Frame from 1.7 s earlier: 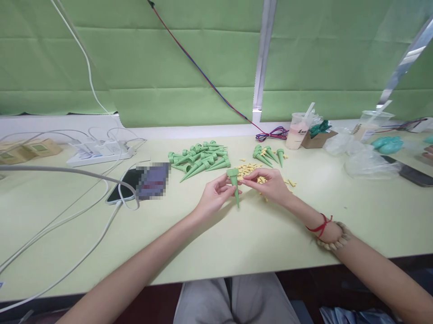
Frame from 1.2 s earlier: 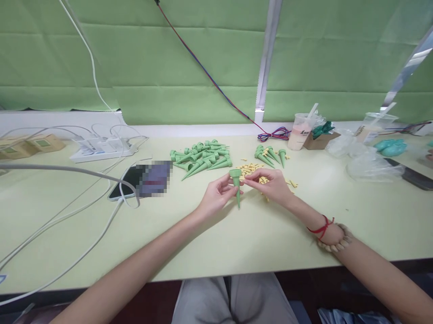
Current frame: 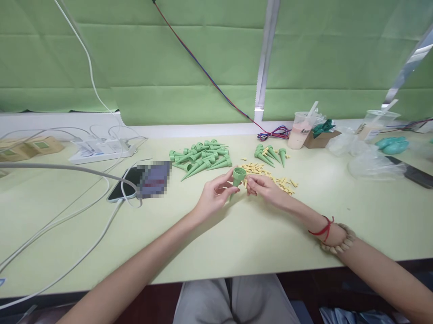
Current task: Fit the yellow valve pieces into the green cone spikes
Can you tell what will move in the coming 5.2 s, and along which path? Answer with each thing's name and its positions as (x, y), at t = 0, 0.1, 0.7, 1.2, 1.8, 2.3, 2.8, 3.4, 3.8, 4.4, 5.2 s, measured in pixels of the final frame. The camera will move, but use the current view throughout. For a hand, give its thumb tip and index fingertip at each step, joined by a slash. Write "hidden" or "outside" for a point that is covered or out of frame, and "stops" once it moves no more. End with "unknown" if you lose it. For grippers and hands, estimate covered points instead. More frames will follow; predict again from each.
left hand: (240, 188)/(240, 170) (239, 186)/(240, 172) (238, 188)/(239, 173) (235, 182)/(237, 174) (241, 189)/(242, 177) (239, 185)/(236, 168) (243, 188)/(240, 190) (237, 189)/(239, 174) (244, 187)/(242, 183) (243, 188)/(242, 177) (240, 190)/(239, 169)
right hand: (246, 179)/(252, 192) (248, 176)/(252, 190) (245, 176)/(252, 189) (246, 179)/(243, 172) (249, 182)/(243, 183) (246, 178)/(245, 183) (251, 181)/(247, 183) (245, 180)/(251, 191) (244, 183)/(241, 184) (244, 179)/(247, 190) (246, 175)/(251, 195)

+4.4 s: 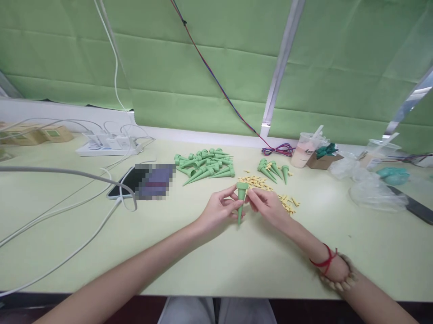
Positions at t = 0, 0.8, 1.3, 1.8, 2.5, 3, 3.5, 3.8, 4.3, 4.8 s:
green cone spike: (242, 196) (245, 192) (240, 189) (240, 194) (240, 194) (242, 196) (243, 197) (243, 191) (241, 192) (237, 188)
yellow valve piece: (248, 192) (247, 192) (247, 192) (249, 192) (246, 191) (249, 196) (252, 197) (250, 192) (249, 192) (256, 188)
left hand: (247, 201)/(246, 189) (244, 202)/(244, 181) (242, 196)/(239, 179) (245, 200)/(243, 186) (244, 198)/(242, 186) (245, 201)/(243, 187) (248, 203)/(248, 190) (245, 199)/(240, 180) (244, 201)/(241, 181) (241, 193)/(235, 178)
right hand: (248, 191)/(250, 203) (251, 188)/(253, 208) (246, 193)/(247, 202) (252, 194)/(253, 202) (249, 194)/(245, 195) (248, 190)/(253, 206) (249, 197)/(253, 208) (250, 190)/(252, 210) (250, 193)/(257, 206) (262, 182)/(257, 191)

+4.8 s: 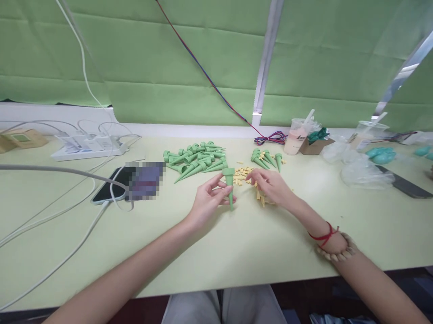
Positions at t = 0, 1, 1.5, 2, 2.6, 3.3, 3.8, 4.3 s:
yellow valve piece: hidden (254, 181) (254, 171) (244, 183) (245, 176) (242, 184) (241, 186) (248, 173)
right hand: (254, 173)/(250, 183) (255, 181)/(254, 184) (254, 171)/(254, 173) (244, 183)/(249, 180) (248, 175)/(243, 173) (243, 184)/(240, 184) (239, 189)/(240, 191) (249, 177)/(247, 168)

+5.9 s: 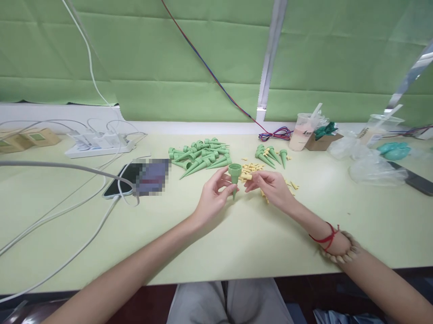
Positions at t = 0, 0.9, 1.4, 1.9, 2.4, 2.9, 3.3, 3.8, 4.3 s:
left hand: (235, 185)/(232, 167) (237, 186)/(234, 168) (235, 185)/(231, 167) (238, 187)/(234, 169) (237, 186)/(233, 169) (238, 189)/(236, 171) (239, 185)/(235, 170) (238, 190)/(238, 171) (242, 189)/(241, 176)
right hand: (249, 177)/(245, 183) (248, 179)/(247, 177) (248, 179)/(248, 175) (249, 175)/(247, 186) (247, 177)/(246, 187) (247, 180)/(249, 189) (249, 179)/(250, 187) (247, 179)/(256, 191) (248, 180)/(254, 190)

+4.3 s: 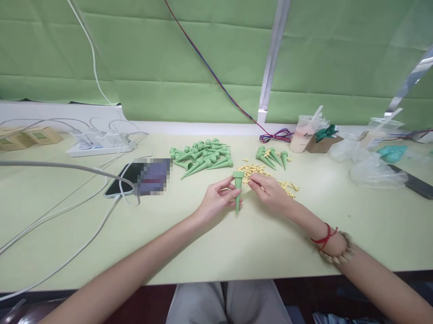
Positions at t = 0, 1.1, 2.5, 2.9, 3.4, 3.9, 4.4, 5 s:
green cone spike: (238, 185) (238, 179) (292, 162) stops
yellow valve piece: (246, 181) (248, 178) (297, 164) stops
green cone spike: hidden hidden hidden (202, 172) (228, 181) (233, 184) (232, 184) (227, 182)
left hand: (243, 190)/(242, 177) (240, 187)/(236, 170) (203, 176)/(204, 166) (210, 173)/(210, 169) (236, 185)/(235, 181) (243, 190)/(238, 183) (241, 189)/(236, 182) (233, 180)/(232, 183)
right hand: (249, 181)/(255, 191) (241, 187)/(240, 185) (287, 165)/(291, 161) (245, 193)/(241, 172) (251, 179)/(247, 179) (254, 175)/(252, 173) (260, 179)/(262, 173) (260, 171)/(256, 173)

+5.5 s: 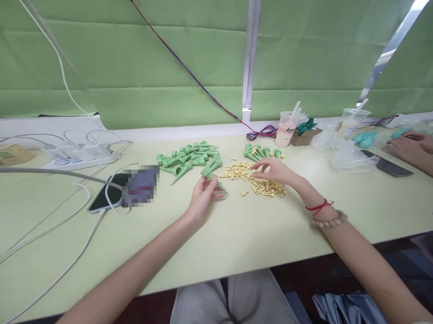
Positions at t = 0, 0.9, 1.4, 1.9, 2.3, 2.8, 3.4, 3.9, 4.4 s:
green cone spike: (214, 181) (234, 197) (222, 183) (224, 183) (224, 182) (223, 182) (224, 182) (223, 182) (228, 188)
yellow valve piece: hidden (250, 168) (241, 168) (235, 174) (236, 175) (234, 176) (234, 178) (235, 181) (236, 183)
left hand: (219, 177)/(218, 178) (239, 193)/(239, 199) (229, 183)/(231, 181) (232, 185)/(231, 179) (231, 186)/(232, 182) (231, 185)/(233, 181) (232, 189)/(228, 195) (230, 190)/(229, 196) (234, 194)/(228, 202)
right hand: (254, 177)/(253, 172) (252, 168)/(248, 166) (242, 167)/(238, 164) (237, 178)/(234, 172) (238, 178)/(235, 173) (237, 179)/(235, 174) (238, 180)/(236, 177) (236, 182)/(237, 183) (238, 182)/(245, 192)

